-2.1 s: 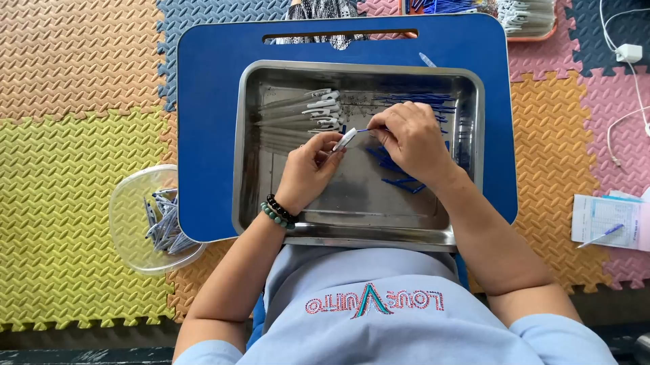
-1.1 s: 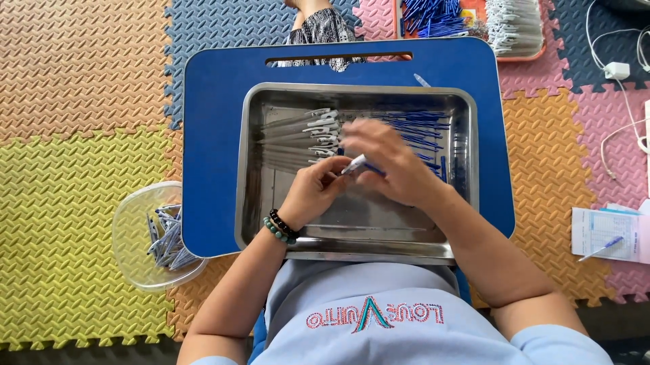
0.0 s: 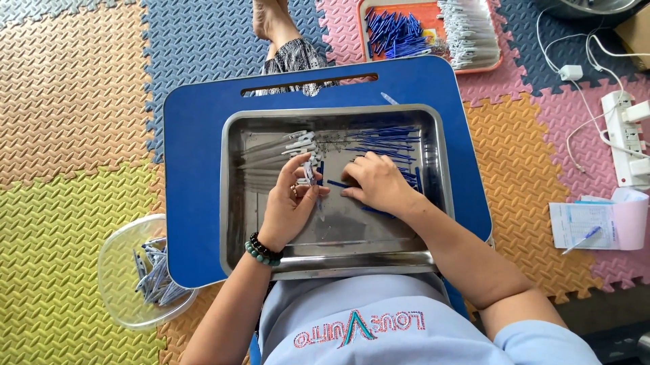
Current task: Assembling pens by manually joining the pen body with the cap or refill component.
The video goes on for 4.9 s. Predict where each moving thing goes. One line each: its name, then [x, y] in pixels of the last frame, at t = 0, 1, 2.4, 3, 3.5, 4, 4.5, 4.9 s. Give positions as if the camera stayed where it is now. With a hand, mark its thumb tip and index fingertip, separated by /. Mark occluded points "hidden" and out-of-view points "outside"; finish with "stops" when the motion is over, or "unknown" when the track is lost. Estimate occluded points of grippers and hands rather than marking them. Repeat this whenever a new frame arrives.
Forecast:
clear pen barrel with white clip: [311, 178] [321, 187] [324, 184] [332, 176] [333, 178] stops
blue pen plunger tube: [340, 185] [335, 164] [338, 172] hidden hidden hidden hidden hidden
left hand: [313, 187]/[305, 152] [323, 198]/[323, 165] [319, 191]/[323, 177] [321, 188]/[324, 178] [324, 192]/[326, 183] stops
right hand: [344, 192]/[347, 179] [344, 159]/[344, 157] [340, 162]/[339, 167] [346, 152]/[347, 160] [346, 154]/[347, 164] [343, 156]/[338, 160] stops

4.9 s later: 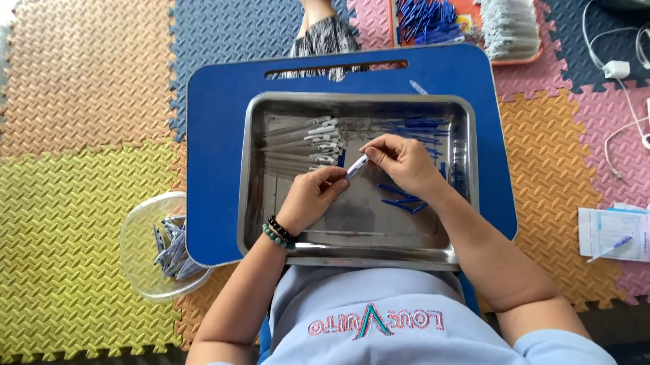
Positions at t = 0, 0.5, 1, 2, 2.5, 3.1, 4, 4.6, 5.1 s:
clear pen barrel with white clip: [353, 170] [354, 170] [353, 171] [336, 152] [155, 207] hidden hidden hidden hidden
left hand: [345, 181]/[347, 171] [344, 182]/[348, 172] [344, 182]/[347, 172] [327, 173]/[329, 161] [163, 225]/[160, 215] [255, 147]/[259, 132] [289, 143]/[293, 129] [280, 148]/[292, 129] [277, 150]/[292, 133]
right hand: [367, 149]/[362, 153] [366, 149]/[360, 154] [364, 150]/[360, 155] [370, 67]/[367, 25] [359, 102]/[350, 75] [347, 216]/[340, 204] [382, 114]/[382, 119] [566, 4]/[528, 46] outside/[600, 9]

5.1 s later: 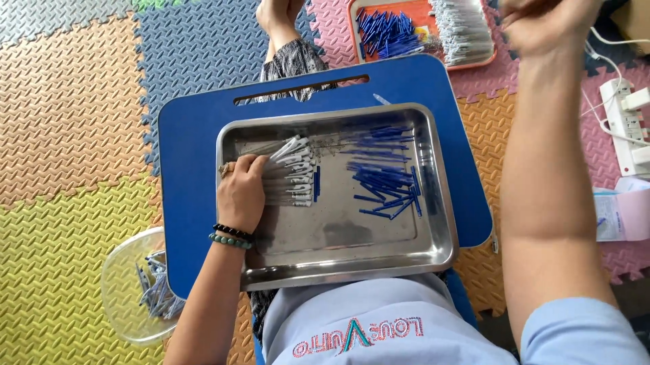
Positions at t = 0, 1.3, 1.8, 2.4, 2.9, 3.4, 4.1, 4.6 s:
clear pen barrel with white clip: hidden [316, 176] [317, 176] [305, 173] [307, 173] [317, 177] [294, 164] [308, 172]
left hand: [251, 176]/[264, 158] [316, 196]/[316, 184] [315, 196]/[317, 185] [307, 189]/[306, 179] [307, 192]/[306, 180] [311, 195]/[313, 182] [299, 184]/[297, 173] [306, 190]/[306, 177]
right hand: outside/[528, 17] [320, 150]/[322, 143] [323, 157]/[321, 154] [366, 144]/[367, 141] [345, 141]/[345, 144] [330, 153]/[320, 148] [326, 165]/[328, 160] [331, 148]/[329, 148]

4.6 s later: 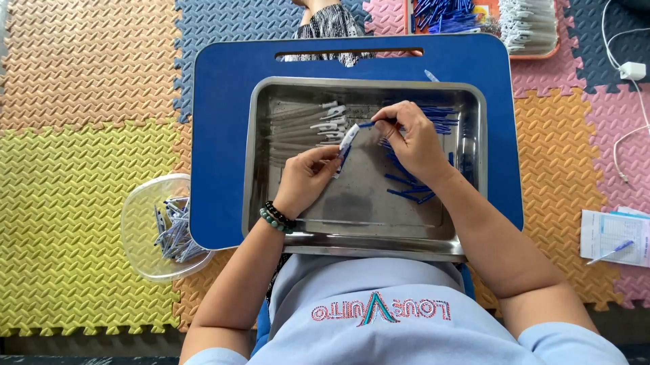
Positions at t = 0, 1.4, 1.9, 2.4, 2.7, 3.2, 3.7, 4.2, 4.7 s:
clear pen barrel with white clip: [345, 142] [355, 148] [354, 147] [177, 171] hidden hidden hidden hidden hidden
clear pen barrel with white clip: hidden hidden hidden hidden hidden hidden [337, 125] [352, 144] [353, 146]
left hand: [340, 161]/[342, 147] [343, 164]/[348, 155] [341, 160]/[344, 150] [184, 190]/[180, 185] [192, 165]/[184, 154] [298, 139]/[302, 133] [324, 148]/[330, 137] [346, 166]/[349, 153] [345, 165]/[348, 152]
right hand: [376, 121]/[374, 121] [371, 127]/[369, 131] [372, 126]/[369, 129] [377, 118]/[379, 116] [368, 124]/[375, 120] [375, 131]/[378, 126] [375, 117]/[369, 111] [361, 125]/[366, 118] [366, 125]/[365, 123]

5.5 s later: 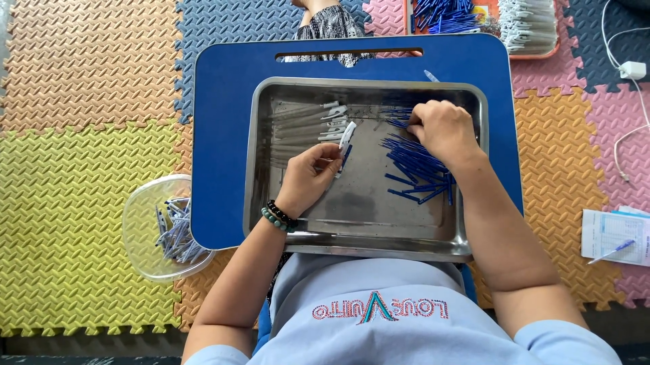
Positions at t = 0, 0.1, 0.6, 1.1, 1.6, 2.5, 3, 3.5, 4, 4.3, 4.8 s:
clear pen barrel with white clip: [344, 140] [344, 140] [347, 141] [354, 146] [334, 128] [344, 137] [352, 144] stops
thin blue ink refill: hidden [398, 114] [373, 124] hidden hidden hidden hidden hidden hidden hidden hidden
blue pen plunger tube: [346, 155] [346, 155] [346, 155] [346, 158] [345, 161] [369, 118] [375, 120] [375, 124] hidden hidden hidden
left hand: [340, 161]/[340, 148] [339, 161]/[340, 148] [339, 161]/[342, 148] [343, 163]/[347, 148] [333, 150]/[332, 135] [333, 156]/[336, 141] [339, 162]/[345, 148] stops
right hand: [411, 126]/[414, 123] [403, 119]/[405, 116] [381, 123]/[379, 122] [372, 125]/[363, 122] [348, 160]/[353, 153] [379, 112]/[378, 114] [382, 108]/[381, 107] [379, 111]/[379, 117] [370, 122]/[369, 132] [370, 127]/[369, 134] [370, 121]/[370, 135]

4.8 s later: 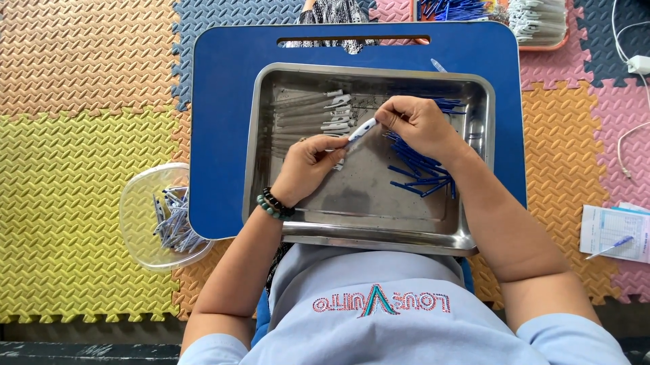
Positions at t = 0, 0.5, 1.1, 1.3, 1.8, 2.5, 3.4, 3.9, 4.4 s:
clear pen barrel with white clip: [359, 133] [177, 176] hidden hidden hidden hidden hidden hidden hidden
thin blue ink refill: hidden hidden hidden hidden hidden hidden hidden [407, 106] [385, 111]
left hand: [342, 153]/[347, 140] [177, 192]/[175, 186] [311, 140]/[318, 138] [311, 140]/[315, 140] [363, 150]/[364, 131] [356, 151]/[360, 130] stops
right hand: [377, 111]/[376, 125] [389, 112]/[393, 114] [382, 114]/[378, 110] [379, 114]/[376, 107] [371, 107]/[379, 102] [373, 113]/[378, 112] [419, 127]/[420, 119] [407, 110]/[407, 106] [394, 107]/[395, 106]

